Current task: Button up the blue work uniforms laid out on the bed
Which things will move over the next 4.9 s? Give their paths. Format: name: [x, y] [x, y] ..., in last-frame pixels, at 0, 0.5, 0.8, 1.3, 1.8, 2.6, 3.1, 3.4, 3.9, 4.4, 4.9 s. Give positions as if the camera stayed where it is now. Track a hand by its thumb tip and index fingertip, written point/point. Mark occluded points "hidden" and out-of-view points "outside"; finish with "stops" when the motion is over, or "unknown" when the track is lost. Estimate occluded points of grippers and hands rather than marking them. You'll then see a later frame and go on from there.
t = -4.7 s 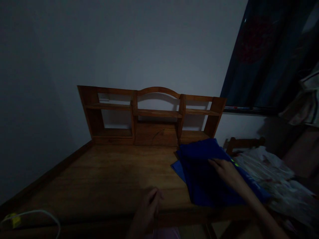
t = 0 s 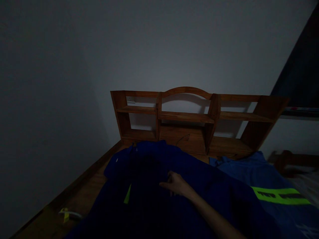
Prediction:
dark blue work jacket with reflective stripes: [167, 196] [168, 189] [167, 189] [172, 179] [170, 185] [171, 185] [171, 187] stops
right hand: [162, 185]/[164, 182] [194, 135]/[193, 133] [171, 148]/[169, 148] [152, 168]/[152, 160] [159, 162]/[157, 163] [160, 162]/[158, 164] [160, 163]/[159, 164] stops

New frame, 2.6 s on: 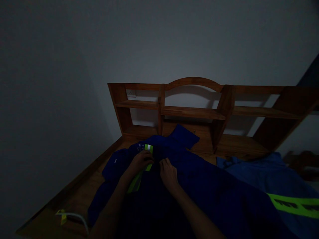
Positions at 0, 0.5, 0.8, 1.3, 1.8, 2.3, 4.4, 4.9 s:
left hand: [154, 161]/[155, 160] [152, 163]/[155, 162] [152, 163]/[155, 162] [151, 164]/[154, 163] [154, 166]/[155, 166] [155, 167]/[157, 164] [174, 166]/[168, 174] [169, 168]/[167, 173]
right hand: [162, 163]/[160, 165] [163, 164]/[161, 165] [161, 164]/[160, 165] [160, 165]/[159, 165] [161, 164]/[160, 164] [161, 165]/[160, 165] [206, 180]/[204, 177] [202, 201]/[192, 177]

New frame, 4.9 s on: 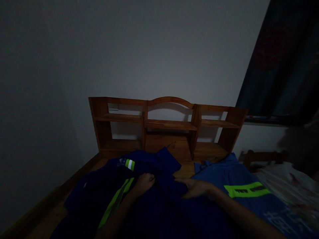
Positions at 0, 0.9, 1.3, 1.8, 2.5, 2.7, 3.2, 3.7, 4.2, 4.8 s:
dark blue work jacket with reflective stripes: [157, 200] [166, 199] [165, 199] [162, 195] stops
left hand: [154, 179]/[152, 185] [158, 187]/[161, 176] [160, 180]/[160, 180] [158, 179]/[160, 179] [157, 180]/[159, 180] [156, 181]/[159, 180] [157, 182]/[159, 181] [157, 181]/[159, 180] [158, 179]/[162, 178] [160, 178]/[161, 178]
right hand: [184, 200]/[174, 182] [221, 184]/[225, 185] [207, 163]/[204, 157] [165, 180]/[163, 179] [162, 182]/[162, 181] [162, 181]/[163, 181] [163, 180]/[162, 181] [163, 180]/[162, 182] [164, 179]/[161, 180] [164, 179]/[162, 179]

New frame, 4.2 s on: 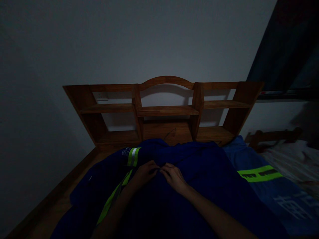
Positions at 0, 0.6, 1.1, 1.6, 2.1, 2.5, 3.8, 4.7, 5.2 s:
dark blue work jacket with reflective stripes: [161, 189] [161, 190] [164, 189] [169, 188] [166, 187] [165, 188] [166, 194] stops
left hand: [157, 171]/[161, 169] [158, 170]/[160, 169] [158, 170]/[160, 169] [187, 177]/[184, 167] [185, 169]/[186, 169] [185, 171]/[185, 170] [183, 169]/[186, 167] stops
right hand: [162, 171]/[160, 172] [163, 170]/[161, 171] [187, 176]/[186, 171] [190, 169]/[188, 171] [190, 172]/[188, 170] [189, 170]/[188, 170] [190, 167]/[190, 168] [189, 169]/[189, 170] [189, 169]/[189, 170]

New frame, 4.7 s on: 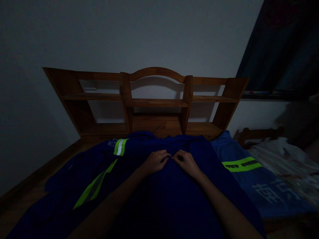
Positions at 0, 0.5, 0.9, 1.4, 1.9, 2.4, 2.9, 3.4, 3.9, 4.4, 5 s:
left hand: [168, 159]/[172, 156] [169, 157]/[172, 157] [169, 157]/[172, 158] [169, 156]/[171, 157] [167, 153]/[168, 154] [156, 144]/[158, 147] [161, 145]/[163, 142] [175, 158]/[178, 157] [175, 159]/[178, 158] [175, 160]/[177, 159] [174, 158]/[177, 157]
right hand: [173, 158]/[174, 159] [173, 157]/[173, 159] [174, 157]/[173, 159] [174, 157]/[174, 159] [175, 156]/[174, 156] [182, 157]/[179, 154] [182, 157]/[178, 157] [181, 157]/[179, 158] stops

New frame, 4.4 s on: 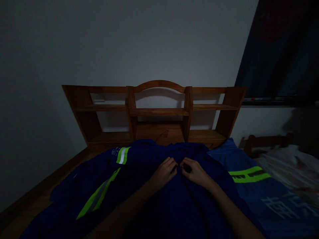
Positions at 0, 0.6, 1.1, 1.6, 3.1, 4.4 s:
right hand: [184, 169]/[181, 168] [184, 167]/[181, 169] [183, 166]/[180, 167] [183, 164]/[181, 165] [183, 165]/[185, 167] [200, 174]/[202, 172]

